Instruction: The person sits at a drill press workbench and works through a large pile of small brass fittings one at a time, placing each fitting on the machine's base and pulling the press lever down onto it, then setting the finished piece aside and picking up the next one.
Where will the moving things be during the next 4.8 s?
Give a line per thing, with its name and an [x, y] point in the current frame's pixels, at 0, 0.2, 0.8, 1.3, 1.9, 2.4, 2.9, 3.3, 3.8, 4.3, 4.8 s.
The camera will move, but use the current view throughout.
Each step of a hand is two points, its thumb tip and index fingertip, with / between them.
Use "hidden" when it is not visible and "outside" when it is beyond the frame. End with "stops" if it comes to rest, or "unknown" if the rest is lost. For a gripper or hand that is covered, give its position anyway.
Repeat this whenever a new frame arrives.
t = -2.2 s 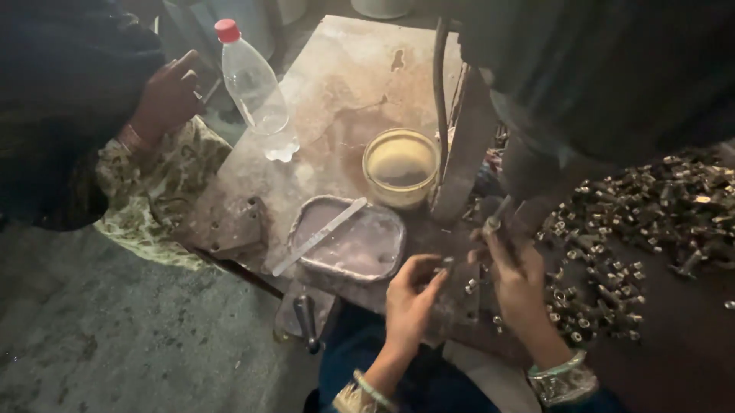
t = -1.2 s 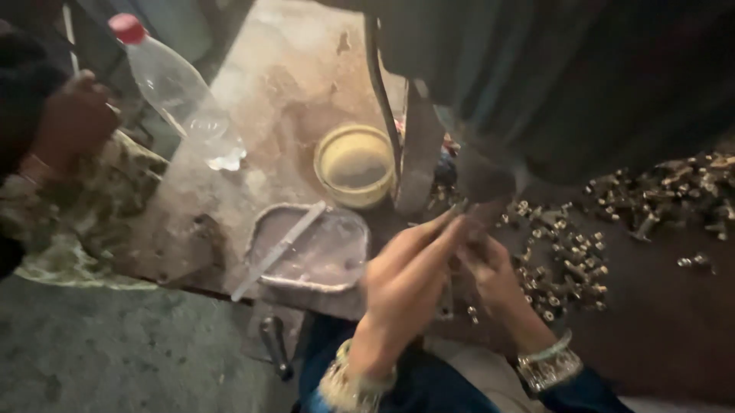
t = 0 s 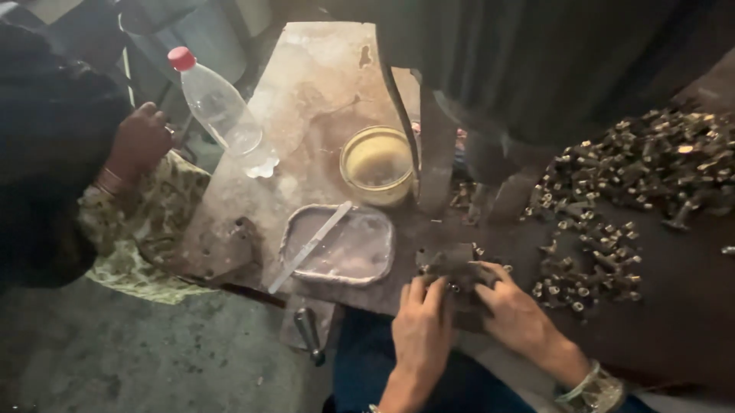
dark metal holding jig: [465, 276] [462, 274] [483, 262] [482, 241] [473, 230] [471, 216] [477, 214] [475, 198] [475, 194] [480, 200] [481, 200]
flanged brass fitting: hidden [450, 280] [461, 254] [467, 233] [454, 218] [451, 210] [456, 211] [453, 212] [457, 206] [460, 209] [464, 206]
flanged brass fitting: hidden hidden hidden hidden hidden hidden [554, 255] [526, 283] [488, 273] [452, 264] [452, 264]
left hand: [446, 300]/[442, 277] [449, 304]/[440, 277] [459, 276]/[453, 243] [466, 248]/[448, 221] [486, 288]/[487, 270] [561, 234]/[549, 219] [547, 276]/[541, 254] [497, 308]/[495, 273] [451, 283]/[453, 263] [485, 277]/[482, 271] [482, 294]/[479, 284]
right hand: [475, 312]/[467, 285] [480, 298]/[466, 278] [474, 277]/[470, 262] [470, 254]/[471, 234] [457, 227]/[455, 223] [458, 229]/[459, 214] [463, 224]/[466, 204] [466, 224]/[447, 216] [471, 219]/[450, 208] [471, 219]/[455, 206] [473, 220]/[459, 207]

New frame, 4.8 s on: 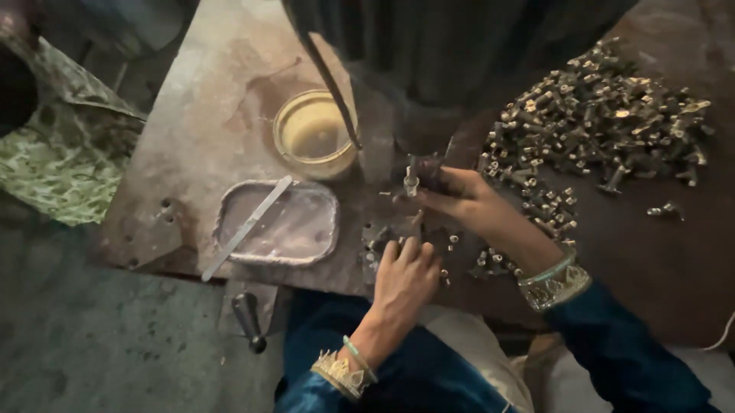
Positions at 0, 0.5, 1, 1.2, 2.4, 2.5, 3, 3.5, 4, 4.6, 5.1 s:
dark metal holding jig: [428, 176] [425, 178] [420, 182] [422, 180] [420, 180] [420, 179] [419, 180] [418, 207] [418, 212] [423, 197] [425, 195]
flanged brass fitting: [411, 182] [406, 186] [404, 189] [406, 186] [401, 185] [402, 185] [400, 184] [395, 202] [395, 205] [404, 193] [409, 192]
left hand: [433, 271]/[430, 261] [437, 291]/[429, 271] [445, 268]/[445, 256] [431, 275]/[435, 252] [438, 294]/[437, 273] [440, 296]/[439, 272] [415, 308]/[424, 284] [304, 274]/[304, 256] [299, 276]/[297, 263] [294, 271]/[289, 258] [302, 251]/[303, 237]
right hand: [420, 198]/[406, 183] [416, 201]/[403, 187] [413, 201]/[399, 189] [414, 199]/[400, 185] [412, 197]/[399, 175] [411, 197]/[397, 174] [408, 205]/[398, 182] [401, 211]/[393, 204] [404, 210]/[396, 200] [408, 207]/[401, 188] [413, 208]/[403, 192]

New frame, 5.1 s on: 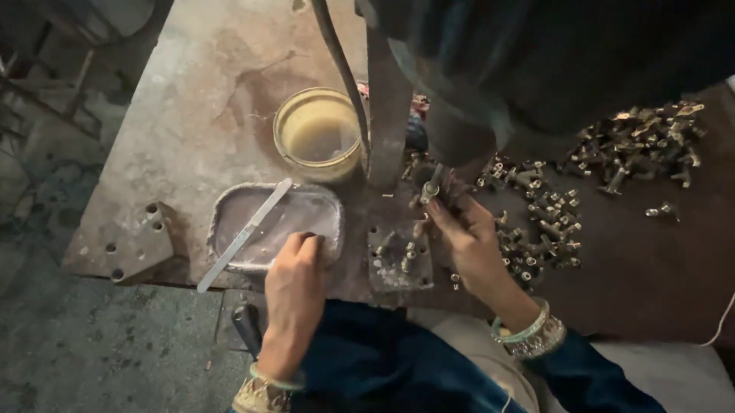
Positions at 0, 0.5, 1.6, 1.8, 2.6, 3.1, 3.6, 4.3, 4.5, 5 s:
dark metal holding jig: [447, 193] [444, 194] [445, 199] [445, 203] [441, 289] [442, 225] [445, 205] [445, 192] [442, 179] [445, 181]
flanged brass fitting: [409, 255] [409, 255] [409, 255] [409, 255] [397, 269] [422, 223] [420, 198] [417, 196] [420, 187] [423, 184]
flanged brass fitting: hidden hidden hidden hidden hidden hidden hidden [481, 269] [473, 280] [448, 277]
small brass plug: hidden [350, 256] [378, 240] hidden hidden hidden hidden hidden hidden hidden
left hand: [318, 252]/[319, 237] [338, 272]/[339, 260] [382, 259]/[375, 245] [386, 261]/[367, 230] [380, 268]/[378, 252] [424, 245]/[417, 218] [411, 253]/[417, 229] [469, 271]/[467, 264] [458, 290]/[460, 275] [405, 280]/[410, 248]
right hand: [435, 206]/[424, 190] [429, 209]/[417, 199] [428, 211]/[419, 198] [430, 214]/[420, 200] [445, 307]/[435, 288] [427, 243]/[423, 224] [434, 205]/[426, 201] [432, 202]/[424, 188] [437, 198]/[417, 187] [435, 201]/[418, 186]

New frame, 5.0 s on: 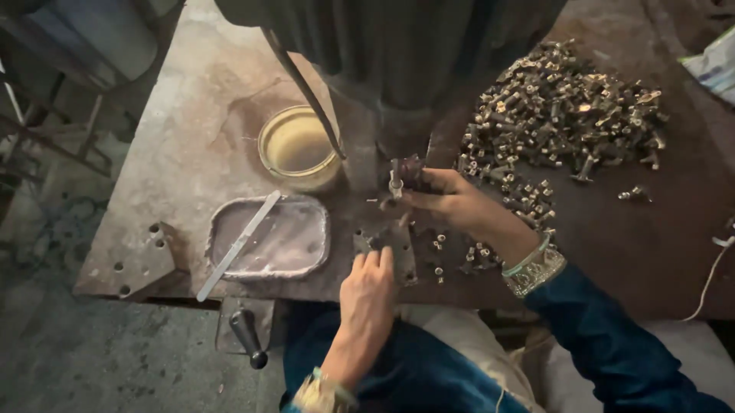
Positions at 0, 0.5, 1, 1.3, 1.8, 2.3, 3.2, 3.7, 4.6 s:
dark metal holding jig: [412, 177] [410, 173] [415, 198] [415, 201] [411, 190] [405, 190] [411, 200] [416, 210] [418, 258]
flanged brass fitting: [395, 182] [393, 179] [396, 191] [397, 197] [392, 183] [388, 183] [394, 196] [397, 209] hidden
flanged brass fitting: [416, 265] [392, 264] [368, 262] [368, 262] [368, 262] [368, 262] [368, 262] [373, 262] [381, 262]
small brass plug: hidden hidden hidden [309, 257] [365, 281] hidden hidden hidden hidden
left hand: [386, 276]/[389, 245] [436, 247]/[435, 241] [296, 262]/[300, 250] [303, 257]/[304, 247] [362, 296]/[356, 286] [359, 271]/[348, 263] [352, 262]/[339, 235] [350, 250]/[357, 217] [371, 255]/[371, 242]
right hand: [404, 197]/[388, 184] [404, 194]/[390, 183] [399, 208]/[391, 198] [399, 207]/[388, 198] [398, 200]/[389, 189] [394, 199]/[388, 187] [398, 212]/[389, 201] [406, 236]/[399, 215] [409, 282]/[402, 254]

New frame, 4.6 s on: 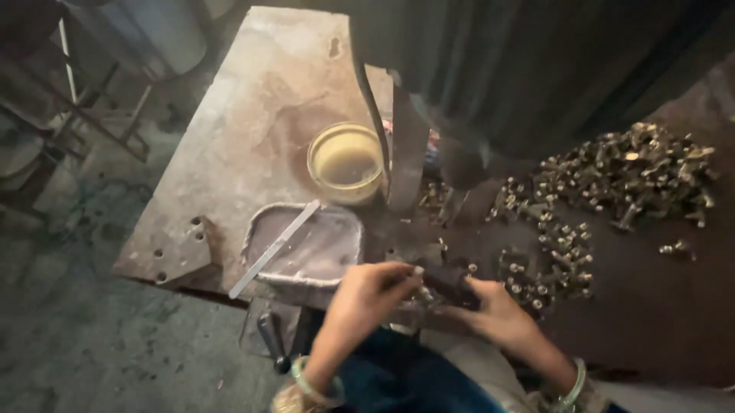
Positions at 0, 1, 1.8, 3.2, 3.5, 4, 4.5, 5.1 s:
dark metal holding jig: [451, 287] [455, 229] [455, 216] [453, 201] [455, 204] [455, 204] [459, 212] [463, 229]
flanged brass fitting: [421, 287] [436, 222] [438, 211] [437, 208] [439, 209] [440, 209] [443, 214] [445, 221]
left hand: [412, 278]/[411, 266] [445, 287]/[450, 271] [470, 274]/[468, 265] [458, 275]/[456, 264] [462, 269]/[455, 262] [462, 270]/[456, 267] [439, 295]/[442, 287] [336, 271]/[339, 260]
right hand: [441, 310]/[435, 281] [440, 233]/[434, 227] [440, 225]/[437, 210] [444, 224]/[431, 204] [444, 222]/[432, 210] [446, 223]/[432, 210] [445, 229]/[432, 216] [448, 238]/[441, 224]

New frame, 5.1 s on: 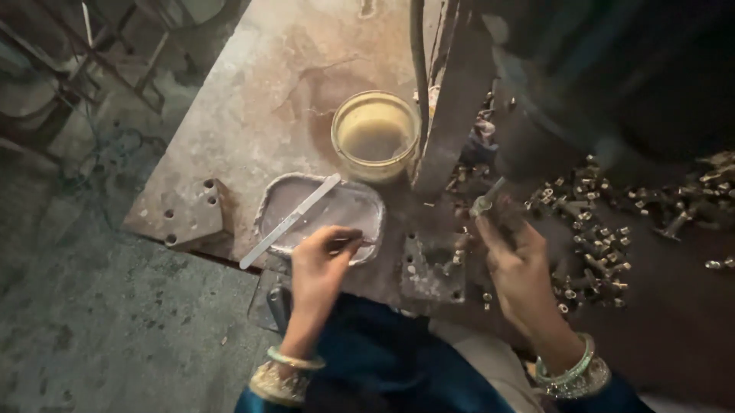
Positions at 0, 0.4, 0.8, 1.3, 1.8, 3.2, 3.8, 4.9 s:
dark metal holding jig: [501, 215] [491, 213] [490, 204] [491, 206] [485, 210] [477, 260] [455, 256] [490, 218]
flanged brass fitting: [482, 204] [475, 203] [474, 195] [473, 197] [468, 196] [460, 254] [376, 143] hidden
flanged brass fitting: [458, 257] [458, 257] [458, 257] [458, 257] hidden hidden hidden [474, 201]
small brass plug: [365, 242] [427, 276] [426, 260] [425, 239] hidden hidden hidden hidden
left hand: [357, 245]/[361, 234] [421, 286]/[418, 276] [431, 276]/[433, 254] [428, 260]/[421, 234] [453, 222]/[434, 179] [435, 260]/[452, 229] [389, 192]/[382, 163] [447, 240]/[442, 208]
right hand: [482, 223]/[476, 207] [478, 213]/[469, 200] [477, 211]/[470, 194] [477, 215]/[469, 202] [478, 219]/[468, 202] [462, 260]/[456, 240] [462, 280]/[457, 261] [476, 221]/[473, 210]

